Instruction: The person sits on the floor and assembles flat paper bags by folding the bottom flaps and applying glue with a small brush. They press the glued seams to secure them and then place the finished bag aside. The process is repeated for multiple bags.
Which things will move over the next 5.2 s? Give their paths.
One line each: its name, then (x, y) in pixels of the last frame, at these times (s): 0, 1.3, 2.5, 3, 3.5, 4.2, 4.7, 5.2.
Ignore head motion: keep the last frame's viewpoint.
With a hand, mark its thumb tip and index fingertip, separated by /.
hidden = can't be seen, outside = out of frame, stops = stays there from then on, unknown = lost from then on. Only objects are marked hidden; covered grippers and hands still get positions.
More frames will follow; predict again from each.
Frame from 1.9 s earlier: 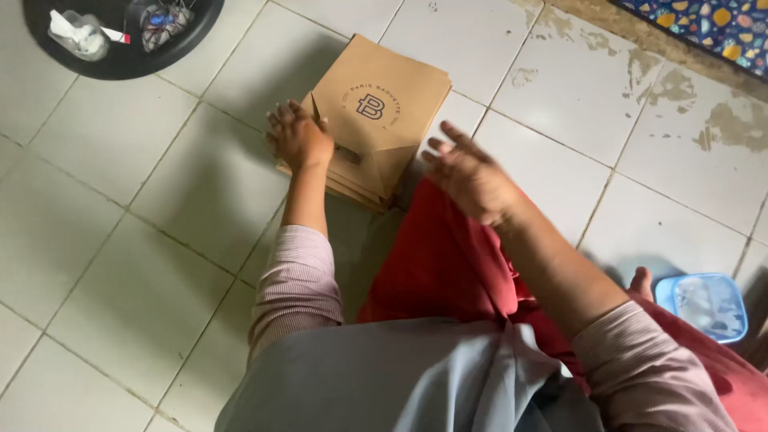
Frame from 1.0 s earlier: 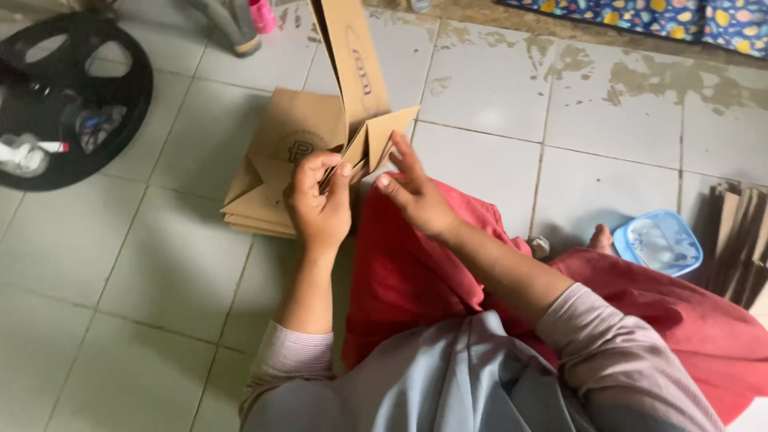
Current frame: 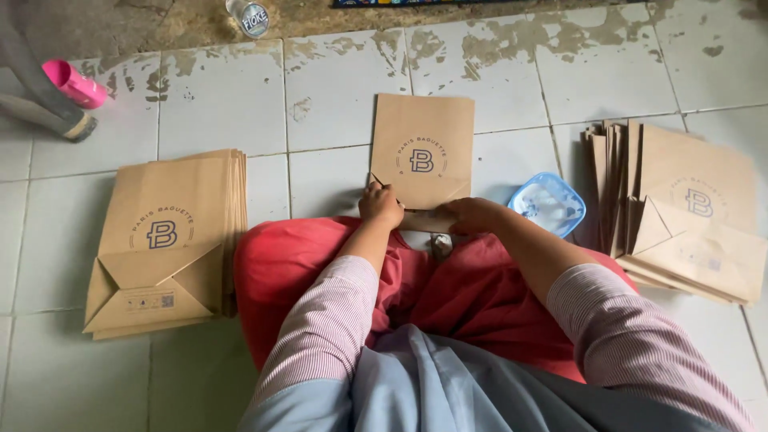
left hand: (404, 205)/(389, 192) (406, 230)/(413, 198) (411, 212)/(393, 189) (402, 201)/(393, 196) (385, 198)/(387, 203) (404, 198)/(400, 180) (407, 204)/(405, 180) (407, 207)/(408, 185)
right hand: (445, 232)/(441, 207) (438, 216)/(446, 165) (428, 228)/(439, 175) (417, 217)/(443, 174) (424, 218)/(445, 176) (438, 203)/(443, 177) (525, 193)/(526, 187) (439, 238)/(430, 215)

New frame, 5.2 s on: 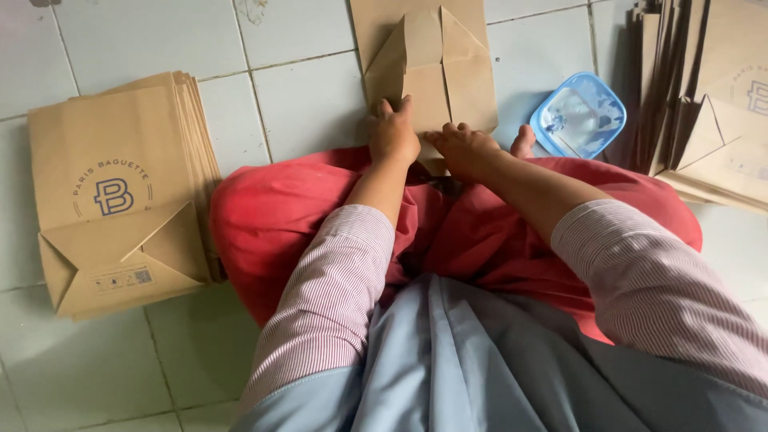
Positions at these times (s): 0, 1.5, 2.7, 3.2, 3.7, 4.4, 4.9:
small glue brush: (564, 142) (564, 142) (564, 142) (564, 142) (568, 149) (567, 125) (496, 110)
left hand: (407, 130)/(406, 100) (411, 127)/(409, 117) (410, 129)/(419, 125) (401, 130)/(423, 115) (401, 129)/(419, 106) (401, 129)/(419, 106) (406, 122)/(411, 76)
right hand: (446, 164)/(434, 136) (430, 171)/(430, 137) (460, 132)/(445, 128) (580, 141)/(591, 135) (564, 149)/(577, 161) (568, 121)/(586, 121) (538, 106)/(544, 108)

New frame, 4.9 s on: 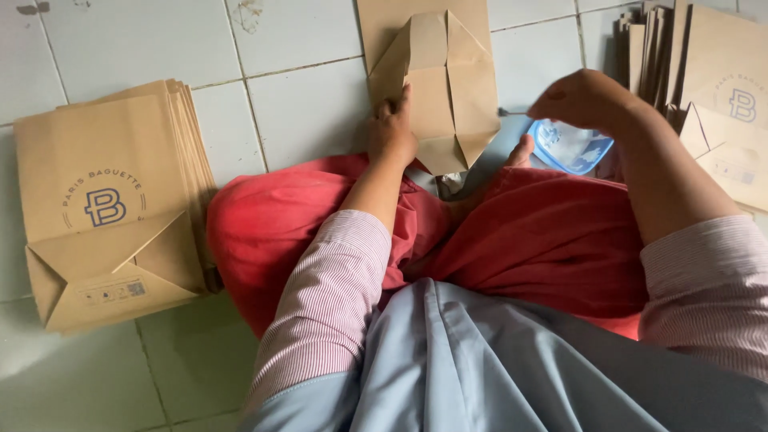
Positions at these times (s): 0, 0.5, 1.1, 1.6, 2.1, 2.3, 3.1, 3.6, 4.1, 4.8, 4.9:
small glue brush: (490, 117) (424, 104) (428, 101) (448, 120) (444, 99) (449, 121) (418, 126) (417, 110) (447, 83) (445, 103) (452, 110)
left hand: (401, 129)/(406, 84) (398, 127)/(396, 82) (394, 133)/(400, 82) (395, 132)/(400, 80) (394, 133)/(400, 80) (402, 128)/(398, 85) (393, 132)/(399, 80) (392, 130)/(399, 80) (391, 132)/(401, 80) (413, 112)/(402, 94) (405, 123)/(403, 123)
right hand: (532, 113)/(538, 115) (424, 103)/(425, 106) (449, 88)/(452, 99) (467, 110)/(467, 115) (458, 100)/(455, 103) (459, 119)/(460, 114) (432, 126)/(425, 124) (427, 108)/(422, 108) (460, 83)/(455, 86) (458, 99)/(453, 101) (465, 113)/(460, 105)

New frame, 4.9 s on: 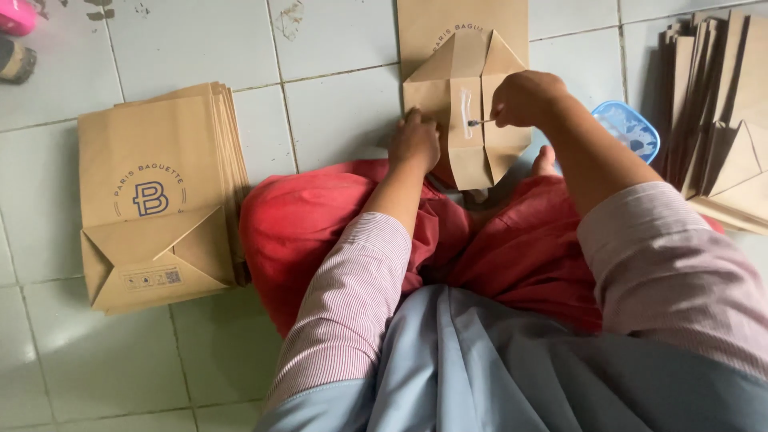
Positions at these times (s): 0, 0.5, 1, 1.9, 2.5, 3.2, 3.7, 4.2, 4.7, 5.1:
brown paper bag: (466, 77) (442, 79) (407, 97) (401, 98) (401, 96) (399, 94) (395, 100) stops
small glue brush: (484, 121) (622, 137) (615, 139) (605, 143) (605, 145) (482, 111) (462, 95) (451, 96) (482, 109) (471, 104)
left hand: (435, 131)/(433, 131) (434, 151)/(428, 127) (442, 155)/(422, 136) (426, 158)/(437, 114) (429, 158)/(435, 114) (427, 157)/(443, 76) (408, 120)/(450, 77) (406, 115)/(446, 77) (411, 132)/(446, 81) (408, 118)/(445, 81)
right hand: (497, 125)/(492, 117) (635, 148)/(637, 141) (610, 149)/(614, 136) (618, 150)/(617, 143) (617, 151)/(618, 145) (489, 117)/(491, 115) (479, 104)/(478, 106) (464, 99)/(464, 106) (489, 107)/(497, 115) (463, 99)/(467, 108)

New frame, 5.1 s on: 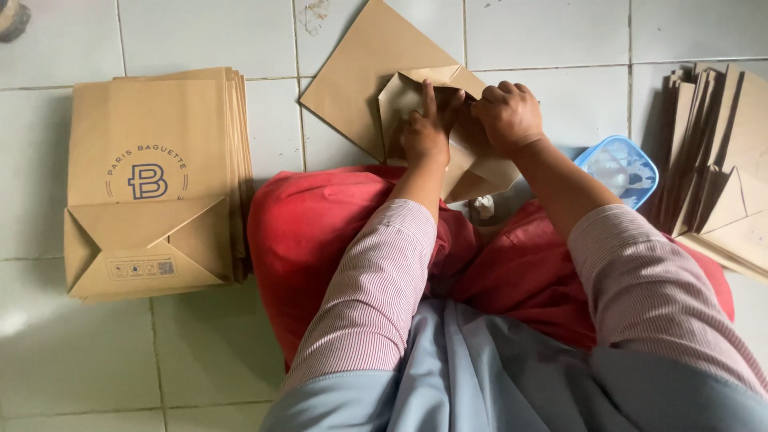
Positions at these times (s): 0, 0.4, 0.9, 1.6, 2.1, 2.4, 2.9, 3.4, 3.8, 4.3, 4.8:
brown paper bag: (409, 102) (410, 101) (413, 101) (418, 99) (425, 104) (423, 105) (428, 107) (433, 114) (433, 111) (430, 112) (434, 92)
small glue brush: (487, 113) (476, 105) (473, 106) (618, 148) (611, 153) (607, 160) (609, 167) (617, 176) (616, 175) (605, 170) (627, 173)
left hand: (422, 120)/(464, 88) (422, 132)/(464, 89) (430, 139)/(465, 91) (448, 136)/(456, 115) (463, 152)/(487, 138) (454, 153)/(487, 138) (455, 144)/(458, 142) (466, 196)/(463, 179) (470, 194)/(453, 181) (457, 188)/(445, 159) (441, 178)/(439, 148)
right hand: (481, 107)/(484, 116) (482, 110)/(482, 112) (473, 120)/(469, 117) (627, 146)/(620, 146) (620, 150)/(611, 146) (635, 164)/(608, 155) (637, 176)/(618, 161) (642, 181)/(632, 175) (633, 191)/(632, 187) (629, 180)/(601, 165) (648, 183)/(634, 175)

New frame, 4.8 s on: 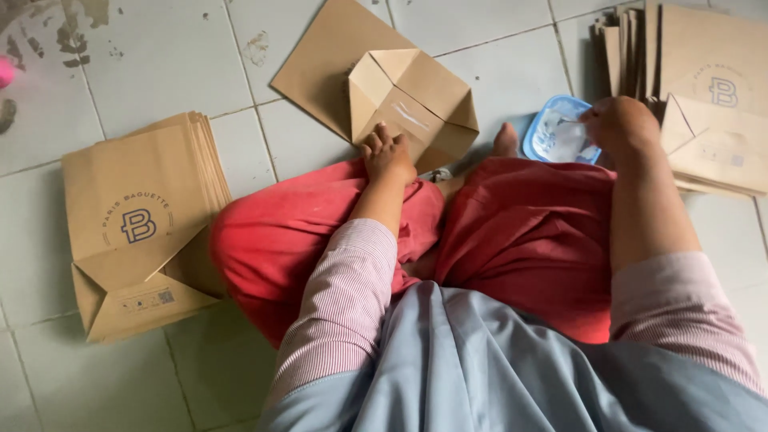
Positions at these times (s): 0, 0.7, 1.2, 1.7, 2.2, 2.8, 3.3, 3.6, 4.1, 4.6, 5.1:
brown paper bag: (379, 89) (385, 82) (383, 81) (382, 78) (384, 75) (382, 74) (393, 78) (394, 80) (396, 81) (385, 79) (384, 80)
small glue brush: (572, 121) (476, 98) (413, 80) (377, 76) (371, 83) (373, 76) (359, 101) (363, 94) (371, 83) (374, 69) (369, 81)
left hand: (404, 166)/(398, 139) (393, 128)/(391, 126) (380, 132)/(382, 113) (380, 124)/(381, 107) (389, 123)/(387, 110) (391, 124)/(388, 113) (408, 113)/(385, 108) (409, 124)/(398, 115) (407, 123)/(398, 110) (398, 129)/(395, 101) (401, 121)/(386, 103)
right hand: (592, 126)/(579, 122) (491, 105)/(487, 103) (426, 87)/(427, 85) (393, 79)/(389, 72) (382, 85)/(382, 77) (385, 78)/(386, 74) (372, 101)/(373, 95) (377, 94)/(378, 91) (382, 83)/(385, 83) (385, 75)/(388, 74) (379, 86)/(380, 84)

